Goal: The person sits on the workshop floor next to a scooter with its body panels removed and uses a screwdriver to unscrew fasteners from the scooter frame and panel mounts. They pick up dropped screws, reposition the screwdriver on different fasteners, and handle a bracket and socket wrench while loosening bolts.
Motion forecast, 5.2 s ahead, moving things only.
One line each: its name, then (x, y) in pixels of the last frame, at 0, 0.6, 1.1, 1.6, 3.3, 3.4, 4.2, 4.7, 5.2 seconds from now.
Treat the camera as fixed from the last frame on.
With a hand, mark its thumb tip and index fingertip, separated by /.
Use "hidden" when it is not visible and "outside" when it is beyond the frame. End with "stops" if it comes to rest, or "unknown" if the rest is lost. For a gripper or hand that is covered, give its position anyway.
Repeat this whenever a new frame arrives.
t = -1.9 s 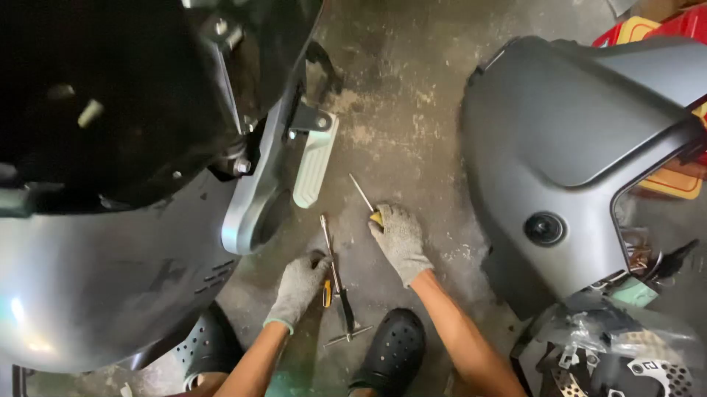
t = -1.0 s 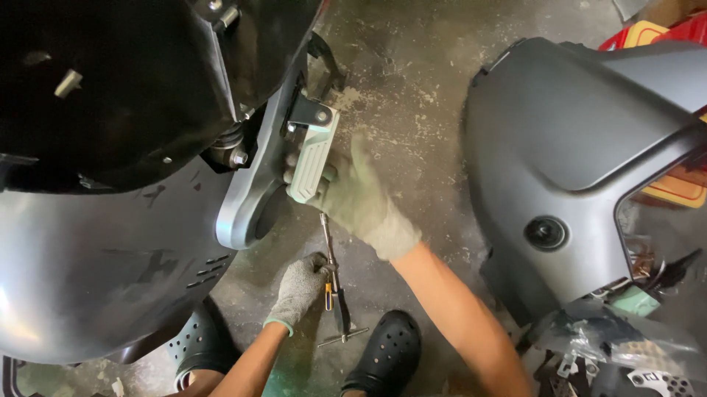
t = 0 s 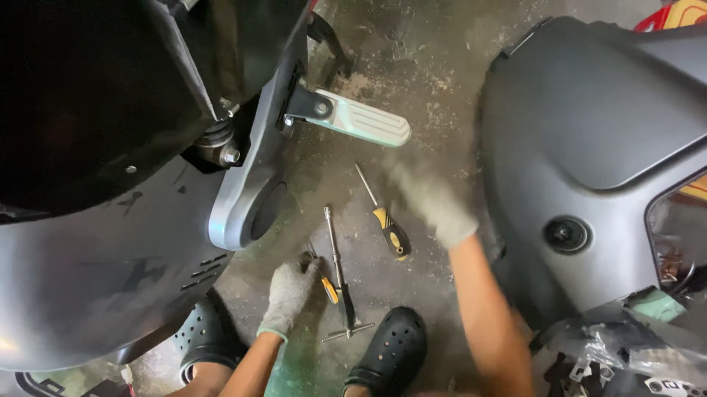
large yellow-and-black screwdriver: (382, 216) (382, 216) (382, 216) (382, 216) (382, 216) (382, 216) (378, 218) (322, 300) (322, 300)
thin yellow-handled screwdriver: (324, 278) (310, 268) (296, 276) (276, 290) (380, 290) (407, 316) (286, 355) outside outside
T-handle socket wrench: (340, 276) (340, 276) (340, 276) (340, 276) (340, 276) (340, 276) (340, 276) (333, 252) (366, 165)
left hand: (319, 261)/(319, 263) (309, 253)/(310, 264) (300, 251)/(314, 257) (296, 252)/(311, 254) (232, 275)/(244, 274) (263, 252)/(278, 250) (278, 276)/(274, 276) (334, 240)/(327, 241) (359, 139)/(370, 152)
right hand: (391, 153)/(376, 171) (327, 290)/(335, 285) (336, 287)/(336, 277) (344, 277)/(342, 266) (505, 393)/outside (492, 369)/(521, 365) (386, 232)/(409, 214) (374, 313)/(407, 298) (695, 82)/(493, 85)

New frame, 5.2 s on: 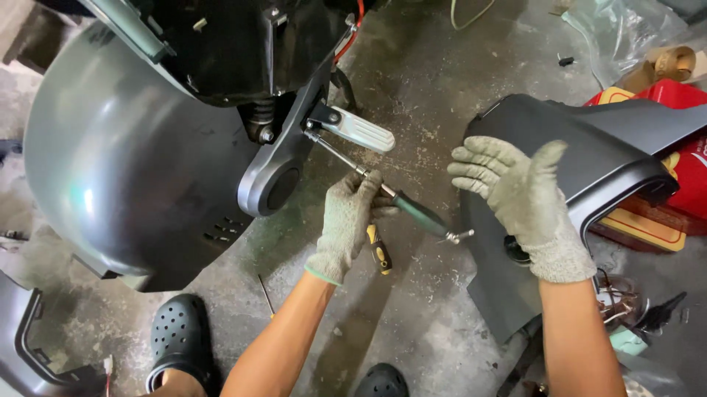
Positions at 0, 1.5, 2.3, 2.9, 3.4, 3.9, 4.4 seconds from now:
T-handle socket wrench: (386, 190) (396, 176) (396, 177) (402, 169) (395, 175) (398, 176) (385, 180)
left hand: (380, 175)/(385, 187) (380, 164)/(393, 158) (417, 191)/(439, 152) (427, 183)/(431, 174) (420, 198)/(420, 195) (430, 207)/(423, 178) (405, 214)/(413, 197)
right hand: (569, 148)/(469, 147) (453, 200)/(453, 186) (440, 220)/(452, 189) (476, 168)/(469, 170) (483, 179)/(458, 193) (494, 192)/(488, 181) (508, 198)/(527, 194)

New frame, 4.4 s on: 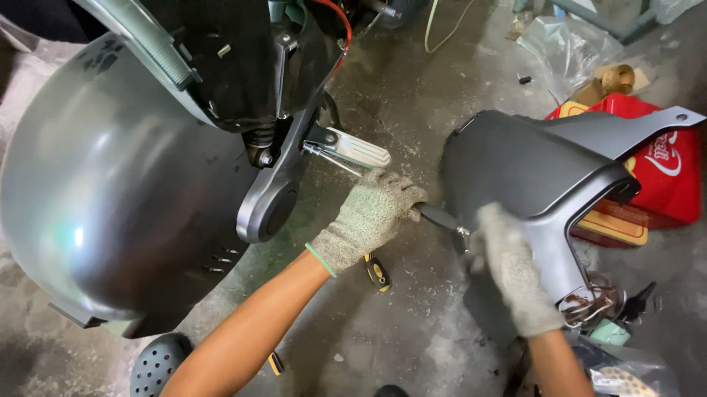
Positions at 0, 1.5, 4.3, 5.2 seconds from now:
T-handle socket wrench: (387, 190) (392, 201) (408, 200) (404, 199)
left hand: (414, 219)/(420, 203) (412, 236)/(425, 201) unknown
right hand: (512, 198)/(526, 194) (450, 253)/(452, 217) (468, 248)/(474, 215) (497, 241)/(493, 228)

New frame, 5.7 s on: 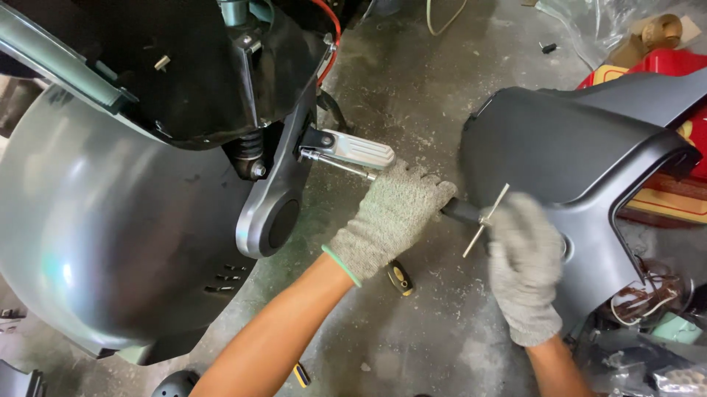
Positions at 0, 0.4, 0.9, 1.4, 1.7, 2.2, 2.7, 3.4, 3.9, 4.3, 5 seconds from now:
T-handle socket wrench: (395, 184) (396, 188) (399, 185) (394, 188) (400, 193) (400, 212) (402, 205) (409, 172) (413, 172) (392, 186) (389, 181)
left hand: (430, 210)/(442, 198) (434, 212)/(441, 200) (429, 205)/(440, 195) (422, 213)/(431, 196) (421, 219)/(443, 196) (430, 251)/(434, 218) (436, 249)/(436, 220) (426, 205)/(436, 183) (426, 184)/(432, 164) (312, 180)/(323, 171) (297, 156)/(308, 151)
right hand: (478, 239)/(469, 225) (467, 240)/(469, 210) (532, 229)/(534, 210) (477, 235)/(505, 192) (517, 229)/(541, 203) (494, 257)/(475, 225) (525, 214)/(476, 235) (488, 241)/(565, 162) (518, 210)/(502, 192) (488, 240)/(473, 206) (483, 233)/(467, 199)

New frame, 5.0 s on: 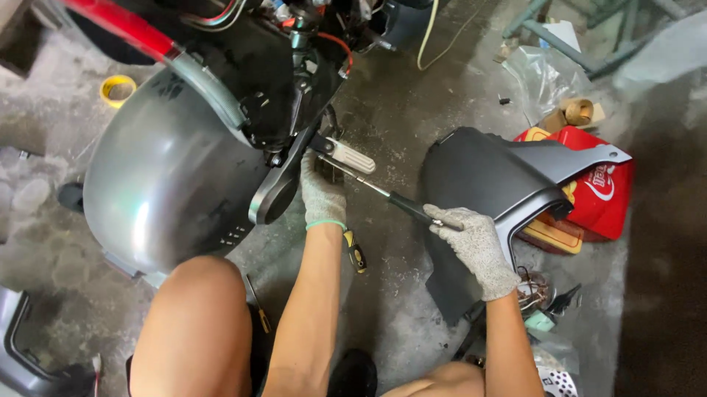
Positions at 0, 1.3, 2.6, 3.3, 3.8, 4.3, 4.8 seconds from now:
T-handle socket wrench: (380, 191) (437, 188) (394, 160) (403, 168) (403, 172) (408, 169) (413, 167)
silver folding footpeg: (351, 158) (348, 161) (346, 185) stops
left hand: (306, 155)/(315, 152) (314, 156)/(348, 145) (427, 186)/(427, 166) (425, 188)/(415, 180) (414, 188)/(413, 180) (438, 189)/(424, 168) (440, 178)/(434, 175)
right hand: (433, 234)/(427, 211) (456, 197)/(460, 210) (448, 160)/(443, 175) (453, 166)/(442, 174) (444, 194)/(438, 183) (481, 176)/(462, 172) (512, 163)/(489, 151)

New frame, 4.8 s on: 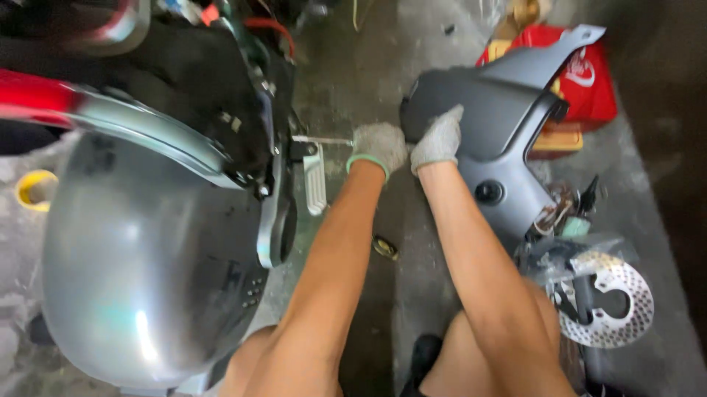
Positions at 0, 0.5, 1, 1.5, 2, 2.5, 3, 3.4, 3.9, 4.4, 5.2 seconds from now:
T-handle socket wrench: (370, 144) (378, 129) (377, 145) (370, 152) (396, 182) (442, 160) (375, 156) (364, 158) (364, 164) (359, 159) (367, 160)
left hand: (399, 145)/(393, 145) (424, 141)/(402, 134) (415, 150)/(403, 137) (399, 151)/(408, 140) (401, 193)/(399, 176) (469, 189)/(445, 180) (411, 171)/(401, 159) (398, 167)/(393, 160) (394, 174)/(390, 163) (390, 163)/(392, 157) (399, 178)/(395, 161)
right hand: (463, 104)/(437, 101) (504, 83)/(475, 110) (443, 137)/(448, 111) (440, 158)/(433, 150) (427, 191)/(412, 194) (491, 132)/(475, 127) (428, 153)/(436, 121) (408, 182)/(412, 160) (412, 194)/(417, 170) (410, 178)/(422, 161) (413, 186)/(417, 159)

